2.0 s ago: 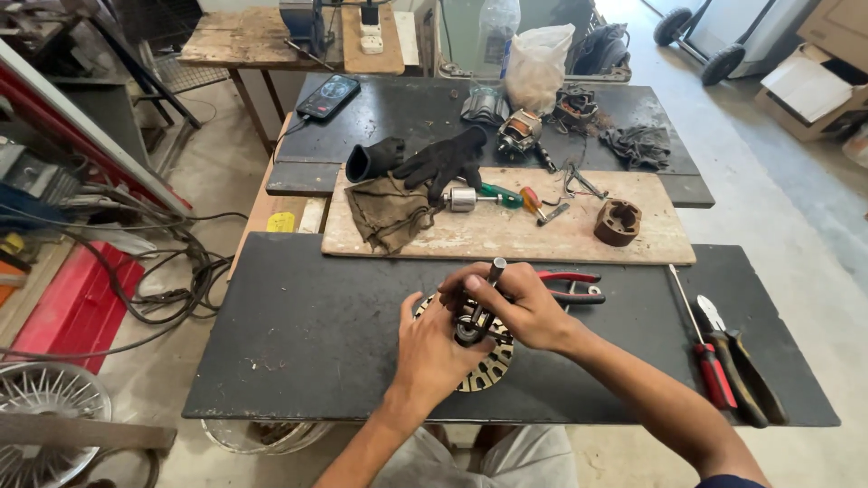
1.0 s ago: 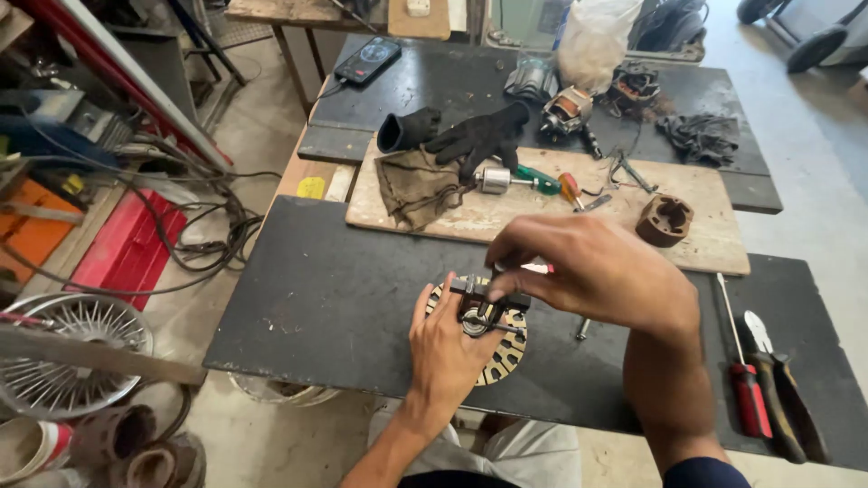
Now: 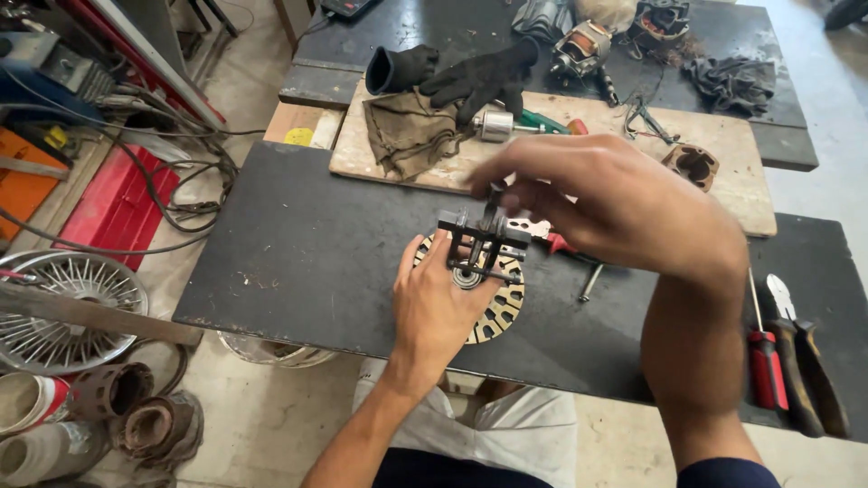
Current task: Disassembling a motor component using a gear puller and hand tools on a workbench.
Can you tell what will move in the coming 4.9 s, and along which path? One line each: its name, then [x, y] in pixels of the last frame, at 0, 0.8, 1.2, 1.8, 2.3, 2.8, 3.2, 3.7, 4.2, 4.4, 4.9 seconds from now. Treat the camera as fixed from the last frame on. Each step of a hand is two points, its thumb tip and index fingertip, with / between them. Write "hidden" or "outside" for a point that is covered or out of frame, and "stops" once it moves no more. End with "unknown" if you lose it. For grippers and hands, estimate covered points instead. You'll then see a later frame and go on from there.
black steel gear puller: [481, 241] [488, 241] [482, 239] [486, 244] [464, 244] [438, 240] [462, 243] [484, 245] [487, 247] stops
flat slotted metal bracket: hidden hidden hidden hidden [519, 245] [527, 255] [558, 192] [584, 202] [519, 243] [512, 234] hidden
left hand: [499, 269]/[469, 251] [506, 273]/[464, 241] [504, 273]/[464, 238] [500, 271]/[467, 246] [498, 277]/[471, 258] [476, 271]/[470, 237] [492, 275]/[482, 259] [510, 276]/[479, 266] [509, 280]/[482, 259] [506, 284]/[482, 255] [502, 291]/[477, 246]
right hand: [497, 208]/[477, 180] [479, 222]/[511, 192] [484, 219]/[506, 175] [481, 205]/[504, 190] [530, 259]/[513, 241] [533, 256]/[521, 250] [561, 194]/[552, 165] [584, 195]/[549, 170] [526, 234]/[515, 228] [516, 235]/[510, 234] [499, 242]/[494, 225]

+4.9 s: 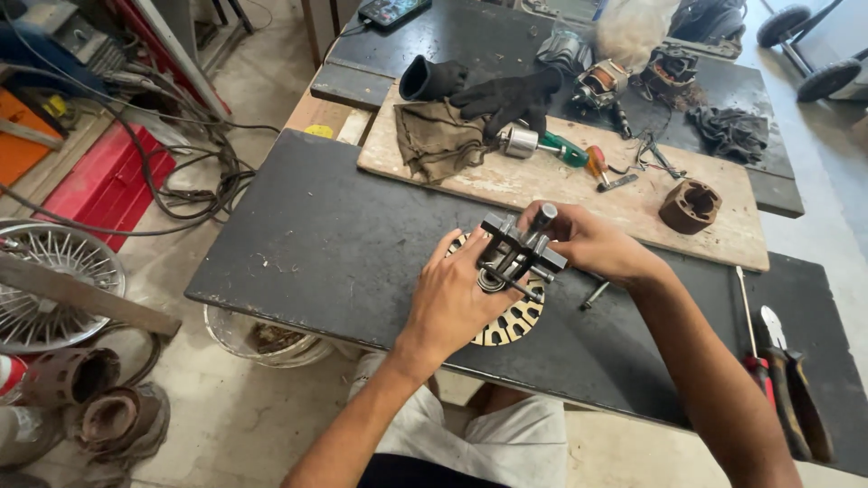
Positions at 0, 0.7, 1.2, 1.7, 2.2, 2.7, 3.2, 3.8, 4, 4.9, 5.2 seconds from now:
left hand: [527, 292]/[504, 248] [523, 278]/[491, 230] [526, 282]/[495, 225] [533, 280]/[500, 238] [530, 277]/[501, 243] [525, 277]/[502, 241] [521, 282]/[501, 239] [525, 280]/[496, 236] [529, 282]/[498, 234] [530, 277]/[499, 241] [530, 276]/[502, 246]
right hand: [523, 248]/[519, 231] [550, 252]/[523, 220] [546, 247]/[531, 235] [557, 256]/[538, 228] [535, 242]/[519, 216] [529, 248]/[511, 211] [530, 239]/[512, 200] [547, 217]/[519, 199] [521, 232]/[551, 204] [539, 220]/[525, 204] [522, 233]/[522, 199]

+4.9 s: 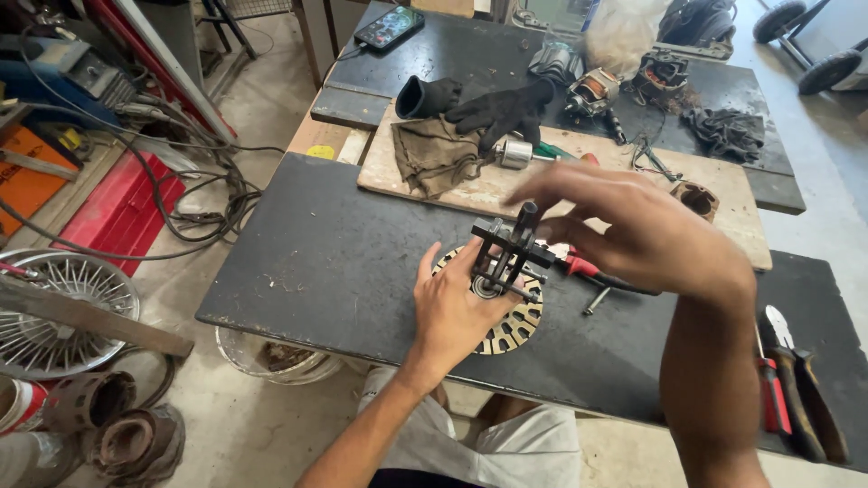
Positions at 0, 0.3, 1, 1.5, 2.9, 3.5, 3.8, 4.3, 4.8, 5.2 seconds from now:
black steel gear puller: [509, 253] [507, 259] [512, 266] [512, 263] [510, 265] [514, 265] [515, 265] [514, 263] [521, 271] [521, 273]
left hand: [529, 288]/[498, 253] [529, 287]/[501, 259] [532, 292]/[503, 268] [535, 286]/[503, 270] [531, 283]/[494, 269] [532, 294]/[502, 273] [526, 291]/[499, 267] [523, 290]/[496, 241] [531, 297]/[501, 247] [531, 299]/[504, 250]
right hand: [531, 235]/[517, 219] [515, 248]/[514, 215] [526, 250]/[521, 235] [536, 234]/[520, 236] [517, 256]/[517, 237] [484, 221]/[477, 218] [502, 225]/[500, 216] [517, 255]/[509, 246] [514, 252]/[505, 247] [524, 253]/[507, 250]

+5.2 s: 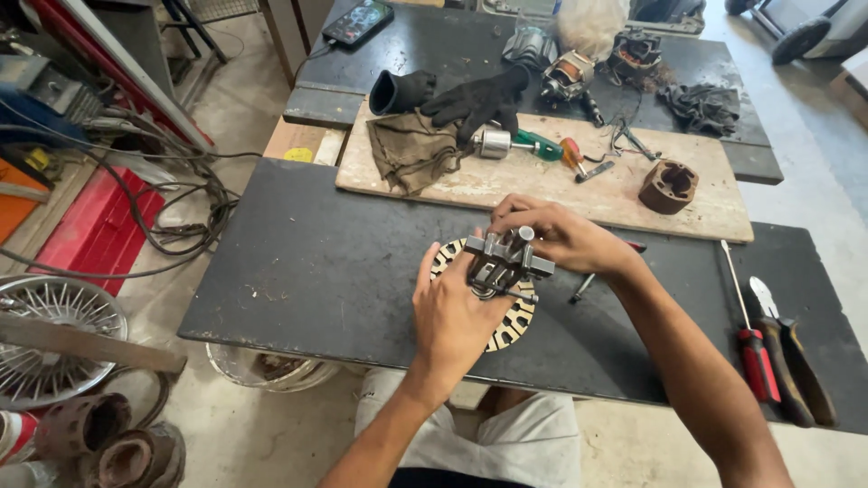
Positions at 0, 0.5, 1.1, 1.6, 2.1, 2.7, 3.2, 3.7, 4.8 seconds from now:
black steel gear puller: [505, 262] [508, 265] [494, 249] [504, 246] [467, 225] [499, 255] [493, 251] [484, 241] [502, 217]
round slotted motor stator: [483, 296] [482, 296] [475, 290] [476, 290] [466, 279] [477, 291] [476, 290] [474, 286] [486, 278]
left hand: [516, 288]/[486, 240] [518, 293]/[482, 254] [510, 273]/[465, 260] [517, 275]/[470, 252] [497, 266]/[451, 250] [518, 277]/[466, 249] [512, 276]/[463, 254] [518, 295]/[455, 239] [499, 288]/[468, 238]
right hand: [506, 242]/[489, 240] [518, 248]/[501, 244] [518, 253]/[502, 244] [507, 252]/[490, 234] [531, 216]/[504, 188] [501, 228]/[508, 197] [506, 224]/[498, 218] [496, 208]/[473, 203] [506, 171]/[494, 168]

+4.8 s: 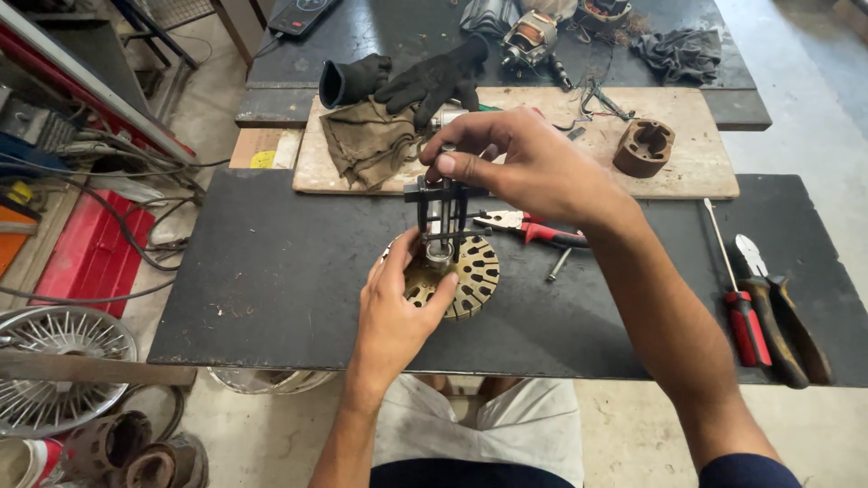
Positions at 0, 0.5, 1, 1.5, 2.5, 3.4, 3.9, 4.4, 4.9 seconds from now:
black steel gear puller: [443, 209] [440, 211] [442, 216] [441, 218] [440, 227] [433, 222] [436, 223] [450, 228] [448, 237]
left hand: [455, 282]/[421, 233] [453, 285]/[420, 234] [450, 290]/[425, 237] [471, 271]/[433, 232] [470, 267]/[444, 244] [468, 268]/[437, 241] [471, 260]/[433, 242] [463, 262]/[437, 248] [454, 269]/[427, 248]
right hand: [430, 162]/[420, 159] [423, 166]/[419, 162] [426, 182]/[422, 175] [421, 189]/[418, 173] [430, 195]/[440, 163] [425, 195]/[429, 167] [427, 182]/[423, 171] [465, 164]/[449, 112] [631, 284]/[621, 251]

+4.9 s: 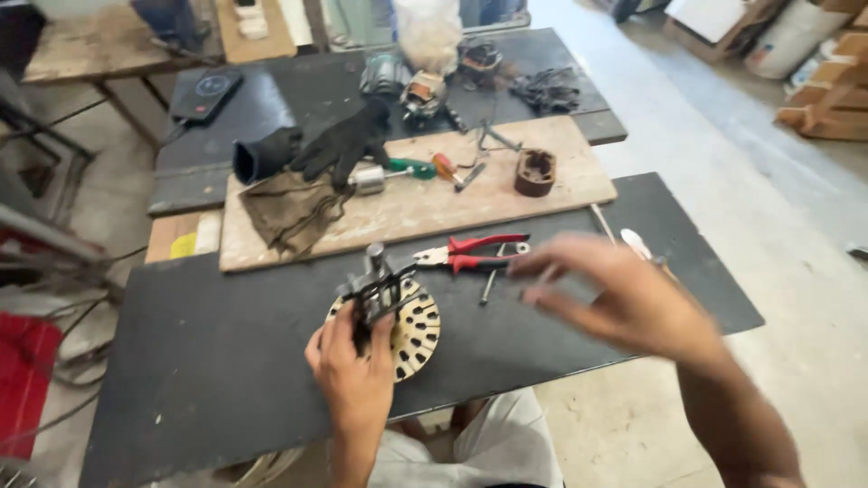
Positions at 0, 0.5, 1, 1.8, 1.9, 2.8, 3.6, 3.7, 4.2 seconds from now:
black steel gear puller: [377, 289] [356, 345] [339, 321] [359, 285] [359, 287] [376, 280] [387, 283] [393, 285] [384, 289]
round slotted motor stator: [384, 331] [376, 349] [368, 334] [369, 321] [370, 325] [374, 324] stops
green-handled screwdriver: [400, 165] [400, 165] [400, 165] [393, 158] [388, 161] [535, 309] [556, 314] [558, 318] [536, 287]
left hand: [388, 317]/[359, 303] [355, 353]/[345, 343] [363, 327]/[342, 331] [373, 311]/[349, 305] [375, 310]/[353, 307] [385, 312]/[362, 305] [393, 312]/[371, 306] [395, 310]/[374, 305] [394, 318]/[372, 309]
right hand: [526, 302]/[513, 276] [578, 311]/[571, 305] [517, 164]/[501, 159] [421, 176]/[405, 155] [415, 179]/[398, 153] [572, 342]/[549, 296] [602, 338]/[572, 312] [603, 330]/[567, 312] [557, 317]/[517, 277]

